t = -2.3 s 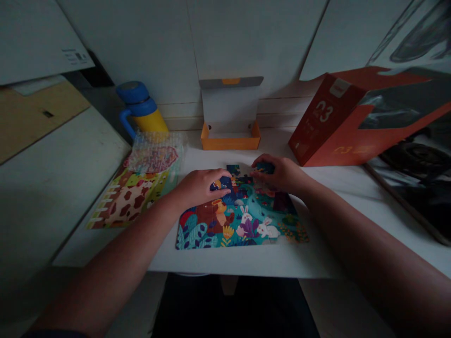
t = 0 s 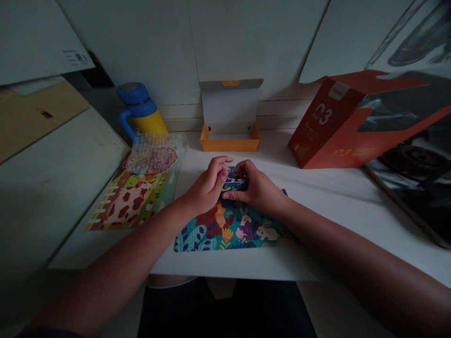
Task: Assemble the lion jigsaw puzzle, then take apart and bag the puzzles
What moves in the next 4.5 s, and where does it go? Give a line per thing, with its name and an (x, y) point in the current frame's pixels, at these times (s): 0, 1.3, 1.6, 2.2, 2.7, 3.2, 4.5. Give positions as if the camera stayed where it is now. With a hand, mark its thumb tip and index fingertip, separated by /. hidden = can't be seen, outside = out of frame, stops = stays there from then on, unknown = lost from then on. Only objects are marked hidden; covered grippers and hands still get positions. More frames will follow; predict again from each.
stack of puzzle pieces: (235, 183) (251, 168) (251, 169) (257, 163) stops
left hand: (227, 173)/(231, 163) (228, 182)/(233, 174) (224, 179)/(229, 173) (229, 172)/(239, 172) (228, 172)/(235, 172) (220, 172)/(230, 168) (231, 173)/(232, 169)
right hand: (223, 197)/(236, 175) (240, 172)/(249, 175) (240, 172)/(249, 175) (249, 161)/(253, 170) stops

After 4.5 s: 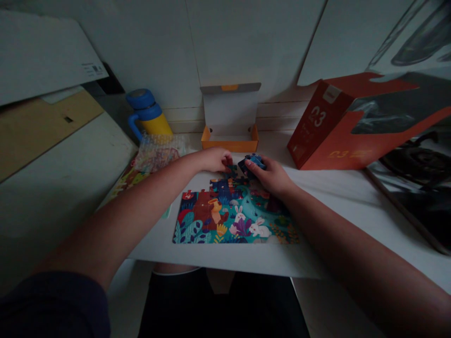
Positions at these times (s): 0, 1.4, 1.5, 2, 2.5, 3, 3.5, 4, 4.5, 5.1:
teal animal jigsaw puzzle: (235, 211) (237, 212) (236, 212) (240, 196) (238, 193) stops
stack of puzzle pieces: (252, 165) (256, 163) (258, 161) (271, 152) (271, 156) (239, 186) (280, 179) (282, 185) (279, 182) (278, 180)
red patterned puzzle piece: (187, 196) (188, 196) (188, 197) (196, 181) (197, 179) (198, 177) stops
blue and teal puzzle piece: hidden (229, 173) (229, 173) (235, 163) stops
left hand: (229, 173)/(231, 169) (220, 250)/(230, 226) (216, 248)/(227, 224) (221, 221)/(232, 205) (217, 171)/(216, 167) (222, 195)/(230, 191) (203, 185)/(198, 174) (205, 189)/(197, 177) unknown
right hand: (246, 162)/(248, 168) (250, 158)/(251, 167) (253, 155)/(253, 162) (266, 144)/(265, 154) (263, 151)/(267, 160) (230, 197)/(232, 183) (271, 190)/(275, 175) (276, 196)/(280, 180) (270, 192)/(281, 178) (267, 191)/(277, 180)

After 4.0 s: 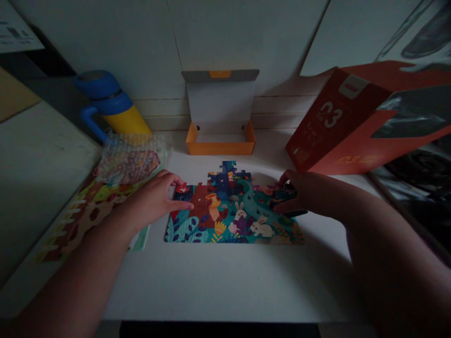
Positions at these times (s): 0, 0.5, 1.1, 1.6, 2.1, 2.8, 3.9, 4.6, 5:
stack of puzzle pieces: (284, 195) (281, 193) (280, 190) (284, 183) (281, 184) (237, 201) (291, 190) (287, 202) (284, 203)
red patterned puzzle piece: (183, 190) (182, 188) (181, 187) (176, 183) (182, 183) (220, 199) hidden hidden hidden
right hand: (278, 210)/(281, 189) (271, 205)/(282, 188) (268, 205)/(278, 189) (264, 189)/(280, 187) (268, 195)/(271, 188) (223, 221)/(234, 191) (274, 205)/(283, 193) (277, 219)/(287, 204) (274, 220)/(282, 202)

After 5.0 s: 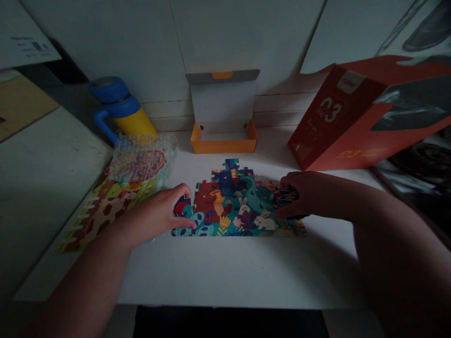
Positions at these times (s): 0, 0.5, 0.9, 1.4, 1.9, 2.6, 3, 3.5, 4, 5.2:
stack of puzzle pieces: (286, 197) (288, 195) (289, 205) (285, 206) (283, 205) (284, 206) (284, 203) (285, 202) (284, 188) (231, 202)
red and teal puzzle pieces: (183, 206) (178, 203) (176, 202) (179, 207) (179, 214) (180, 214) (180, 214) (179, 208) (185, 193) (217, 204)
left hand: (193, 222)/(188, 203) (190, 210)/(184, 208) (188, 209)/(181, 208) (188, 214)/(185, 210) (188, 221)/(183, 215) (188, 221)/(186, 215) (189, 220)/(188, 218) (189, 214)/(188, 212) (194, 201)/(193, 191) (218, 216)/(217, 207)
right hand: (277, 213)/(285, 196) (280, 211)/(289, 198) (285, 228)/(281, 200) (281, 227)/(277, 199) (279, 228)/(272, 198) (281, 228)/(270, 201) (277, 226)/(269, 200) (277, 225)/(270, 199) (268, 206)/(272, 187) (222, 213)/(221, 195)

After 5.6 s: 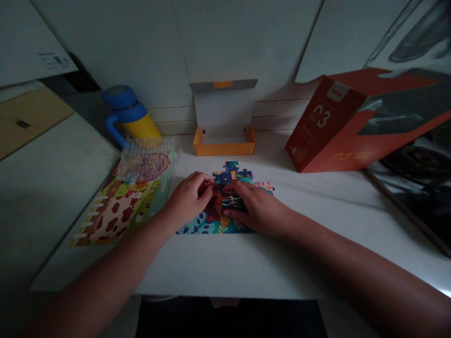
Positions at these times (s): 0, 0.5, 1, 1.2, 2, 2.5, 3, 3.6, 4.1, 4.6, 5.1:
stack of puzzle pieces: (233, 202) (232, 205) (234, 203) (235, 203) (238, 194) stops
navy puzzle piece with orange patch: hidden hidden hidden hidden (220, 176) (217, 176) (218, 171) (226, 199) hidden hidden hidden
left hand: (211, 188)/(214, 186) (236, 178)/(229, 164) (235, 169)/(233, 164) (231, 169)/(229, 166) (220, 181)/(221, 171) (223, 186)/(217, 172) (224, 176)/(218, 168) (227, 207)/(226, 201) (232, 187)/(225, 190) (229, 181)/(230, 174) (229, 176)/(226, 171)
right hand: (227, 212)/(224, 194) (230, 217)/(229, 199) (230, 217)/(227, 199) (230, 215)/(228, 196) (232, 208)/(233, 187) (231, 208)/(232, 190) (231, 203)/(235, 185) (235, 199)/(237, 183) (234, 204)/(233, 185) (233, 205)/(234, 187) (234, 205)/(235, 189)

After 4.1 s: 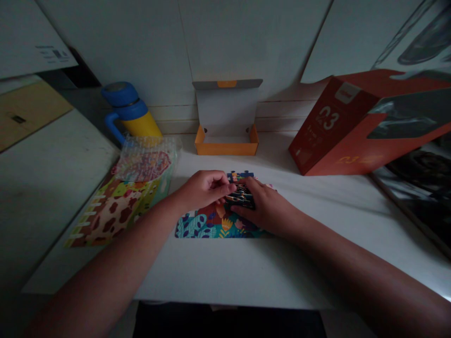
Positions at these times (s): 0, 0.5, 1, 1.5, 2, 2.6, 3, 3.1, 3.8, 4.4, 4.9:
stack of puzzle pieces: (240, 196) (238, 197) (238, 196) (250, 184) (248, 185) (251, 206) (254, 197) (254, 197) (252, 194) (253, 184) (264, 174)
navy puzzle piece with colorful figures: (235, 176) (235, 176) (234, 175) (225, 169) (234, 187) hidden hidden hidden hidden hidden hidden
left hand: (234, 189)/(227, 192) (230, 183)/(231, 176) (231, 177)/(228, 172) (222, 170)/(219, 164) (233, 191)/(235, 187) (232, 183)/(236, 179) (240, 183)/(241, 178) (243, 182)/(244, 176) (246, 175)/(242, 167) (243, 175)/(250, 175) (228, 174)/(227, 176)
right hand: (235, 207)/(235, 187) (235, 207)/(235, 189) (235, 208)/(237, 191) (244, 193)/(250, 179) (248, 187)/(248, 178) (244, 221)/(241, 200) (252, 212)/(246, 190) (252, 212)/(244, 190) (249, 209)/(247, 190) (247, 198)/(254, 180) (252, 184)/(264, 173)

